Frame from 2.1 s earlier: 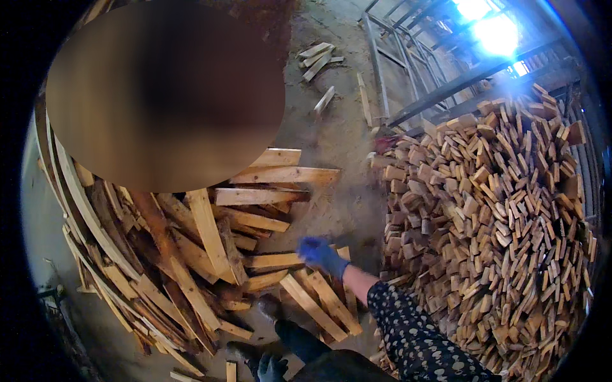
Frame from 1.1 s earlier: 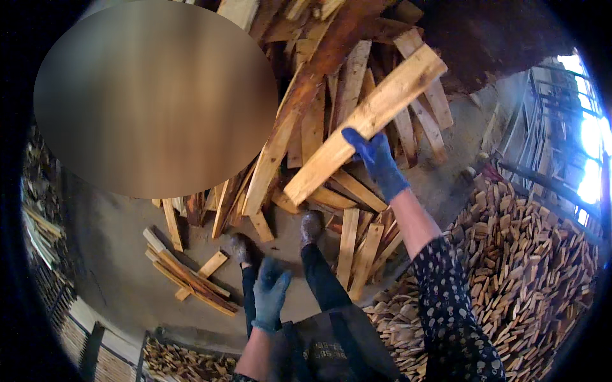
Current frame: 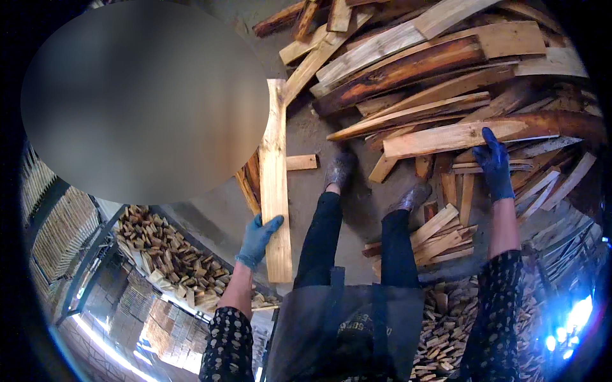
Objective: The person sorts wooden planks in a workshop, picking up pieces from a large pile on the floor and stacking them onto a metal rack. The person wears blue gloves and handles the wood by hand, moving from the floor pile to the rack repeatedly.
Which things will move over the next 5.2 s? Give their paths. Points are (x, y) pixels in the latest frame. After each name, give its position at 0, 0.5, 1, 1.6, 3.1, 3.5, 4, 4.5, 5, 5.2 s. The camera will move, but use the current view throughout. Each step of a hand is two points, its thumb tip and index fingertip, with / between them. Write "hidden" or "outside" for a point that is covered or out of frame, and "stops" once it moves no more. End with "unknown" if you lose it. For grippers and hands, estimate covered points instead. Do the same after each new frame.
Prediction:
long pale plank: (275, 181) (242, 189) (252, 211) (471, 235) (435, 238) (429, 209) (451, 243) (442, 222) (487, 273) (509, 351)
plank with a reddish bark end: (478, 134) (375, 154) (305, 181) (443, 213) (409, 228) (400, 211) (402, 229) (397, 226) (394, 265) (453, 296)
bundle of pale and reddish planks: (435, 239) (435, 239) (435, 239) (435, 239) (420, 226) (422, 231) (422, 234) (418, 231) (431, 262) (467, 307)
left hand: (280, 220)/(277, 215) (254, 223)/(257, 221) (261, 240)/(264, 230) (386, 310)/(395, 265) (420, 221)/(414, 212) (403, 200)/(391, 199) (414, 248)/(412, 235) (395, 244)/(392, 234) (387, 301)/(389, 293) (425, 340)/(432, 330)
right hand: (477, 143)/(477, 135) (374, 160)/(374, 151) (305, 171)/(301, 172) (444, 261)/(442, 231) (404, 254)/(402, 249) (411, 255)/(412, 253) (406, 252)/(403, 246) (398, 257)/(400, 251) (404, 302)/(401, 290) (419, 344)/(421, 330)

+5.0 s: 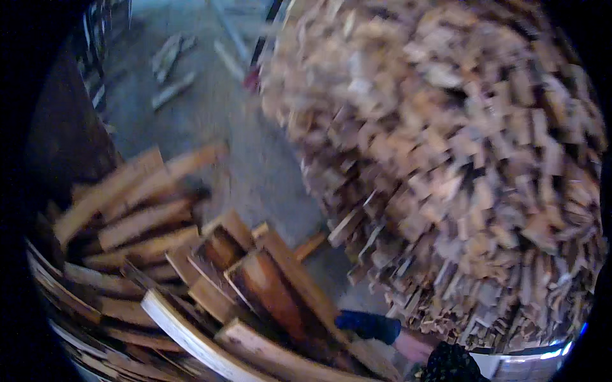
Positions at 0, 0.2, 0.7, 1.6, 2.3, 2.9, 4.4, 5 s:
long pale plank: (191, 339) (156, 330) hidden hidden hidden hidden hidden hidden
plank with a reddish bark end: (287, 358) (254, 342) hidden hidden hidden outside hidden hidden
bundle of pale and reddish planks: (277, 306) (274, 291) (471, 325) hidden hidden outside outside hidden
left hand: (309, 381)/(303, 376) (323, 373)/(309, 360) unknown
right hand: (339, 318)/(331, 316) (369, 328)/(348, 324) unknown

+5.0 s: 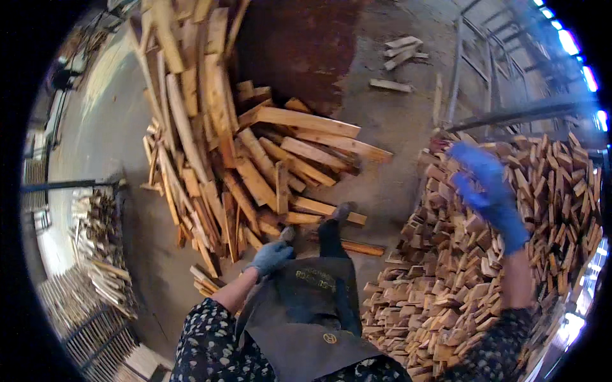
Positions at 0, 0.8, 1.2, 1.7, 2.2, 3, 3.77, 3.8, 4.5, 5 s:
short knotty plank: (282, 186) (282, 186) (300, 183) (278, 211) (265, 244) (234, 301) (234, 301) (234, 301) (234, 301) hidden
narrow plank with a bark edge: hidden (268, 172) (268, 172) (268, 172) (276, 171) (299, 243) (338, 247) (338, 247) (327, 252) (319, 239)
left hand: (289, 250)/(286, 247) (263, 255)/(264, 253) (273, 238)/(275, 236) (286, 245)/(281, 233) (267, 266)/(281, 262) (244, 319)/(239, 319) (258, 261)/(259, 259) (257, 261)/(258, 259) (293, 267)/(297, 262) (251, 249)/(255, 246)
right hand: (465, 176)/(461, 153) (301, 221)/(304, 211) (292, 198)/(301, 190) (288, 212)/(290, 206) (289, 199)/(295, 190) (326, 269)/(329, 263) (343, 273)/(344, 270) (342, 272)/(343, 269) (339, 268)/(340, 268) (319, 254)/(324, 247)

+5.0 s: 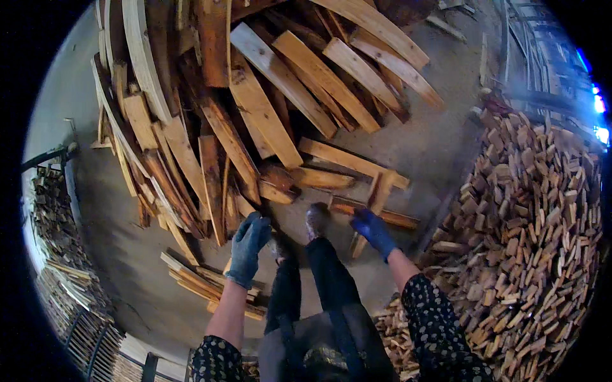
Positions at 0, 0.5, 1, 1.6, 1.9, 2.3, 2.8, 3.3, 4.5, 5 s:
wide tan plank: (263, 115) (264, 120) (364, 197) stops
long pale plank with dark knots: hidden hidden (193, 38) (180, 34) (215, 109) (240, 157) (237, 227) (204, 311) (178, 289) hidden
light pinkish plank: (365, 78) (365, 78) (365, 78) (353, 80) (363, 71) (343, 78) (245, 242) (229, 298) (369, 198) (303, 199)
left hand: (257, 223)/(261, 217) (243, 183)/(249, 176) (233, 129)/(217, 117) (212, 82)/(191, 74) (265, 178)/(262, 169) (289, 223)/(287, 219) (266, 277)/(254, 251) (226, 335)/(228, 324) (177, 204)/(164, 194) (173, 127)/(137, 118)
right hand: (352, 222)/(356, 211) (292, 170)/(308, 162) (373, 207)/(386, 193) (364, 102)/(377, 77) (362, 104)/(368, 80) (332, 106)/(339, 87) (244, 161)/(247, 165) (219, 232)/(227, 233) (376, 175)/(386, 164) (182, 27)/(192, 25)

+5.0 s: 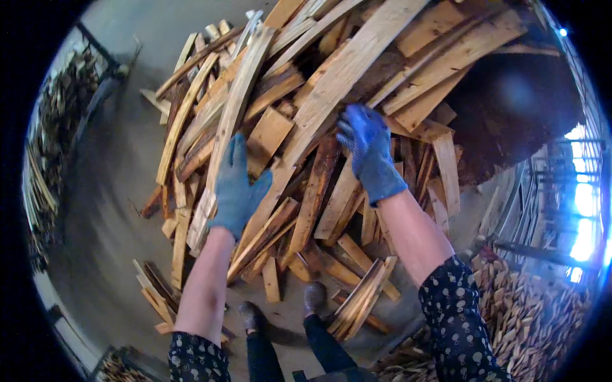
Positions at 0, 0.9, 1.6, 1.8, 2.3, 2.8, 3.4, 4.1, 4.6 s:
broad long pale plank: (349, 67) (216, 157) (192, 168) stops
flat orange-tan plank: (266, 141) hidden (378, 304) (372, 290) (372, 290) (372, 290) (372, 290) hidden hidden
dark bark-covered slab: hidden hidden (246, 229) (249, 224) (176, 261) (181, 320) (178, 322) (146, 322) (146, 322)
thin reddish-brown slat: hidden hidden (299, 269) (299, 269) (303, 289) (313, 312) stops
thin speckled tan plank: (263, 239) (263, 239) (263, 239) (263, 239) (263, 239) (263, 239) (270, 249) (204, 311) (214, 325)
slim tan plank: hidden hidden hidden hidden hidden hidden (254, 262) (259, 256) (226, 284)
left hand: (263, 174)/(234, 136) (249, 254)/(241, 213) (238, 251)/(219, 233) (244, 249)/(232, 234) (200, 279)/(196, 271) (191, 325)/(189, 321) (183, 329)/(178, 325) (222, 326)/(230, 315) (228, 332)/(239, 325)
right hand: (344, 102)/(344, 103) (291, 268)/(305, 215) (382, 305)/(381, 301) (339, 298)/(341, 289) (289, 291)/(289, 285) (244, 214)/(236, 200) (263, 253)/(263, 247) (268, 261)/(250, 246) (260, 321)/(249, 300)

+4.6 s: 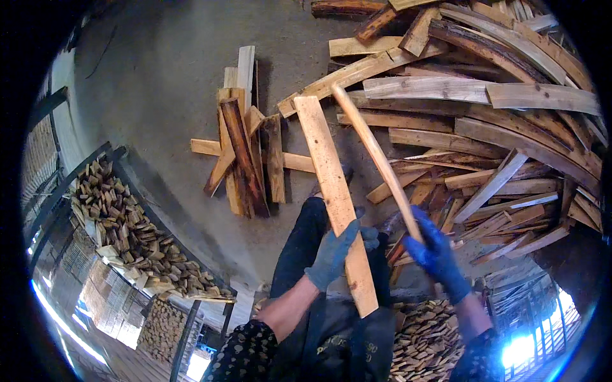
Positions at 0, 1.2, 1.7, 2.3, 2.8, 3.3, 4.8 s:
broad long pale plank: (540, 97) (540, 97) (540, 97) (540, 97) (558, 91) (535, 91) hidden
thin speckled tan plank: (337, 201) (271, 154) (271, 154) hidden hidden hidden hidden
slim tan plank: (382, 164) (237, 156) hidden hidden hidden hidden hidden
grey-white ended plank: (491, 186) (483, 164) (493, 184) (254, 130) (277, 125) stops
whitish plank: (426, 89) (426, 89) (426, 89) (426, 89) (426, 89) (420, 74) (272, 192)
left hand: (355, 223)/(361, 217) (248, 193)/(243, 177) (423, 248)/(427, 215) (243, 175)/(231, 161) (368, 133)/(358, 105) (395, 101)/(396, 58) (271, 227)/(288, 219)
right hand: (409, 238)/(414, 208) (470, 175)/(493, 175) (469, 222)/(480, 182) (501, 92)/(496, 92) (473, 87)/(468, 88) (524, 88)/(518, 64) (291, 151)/(301, 129)

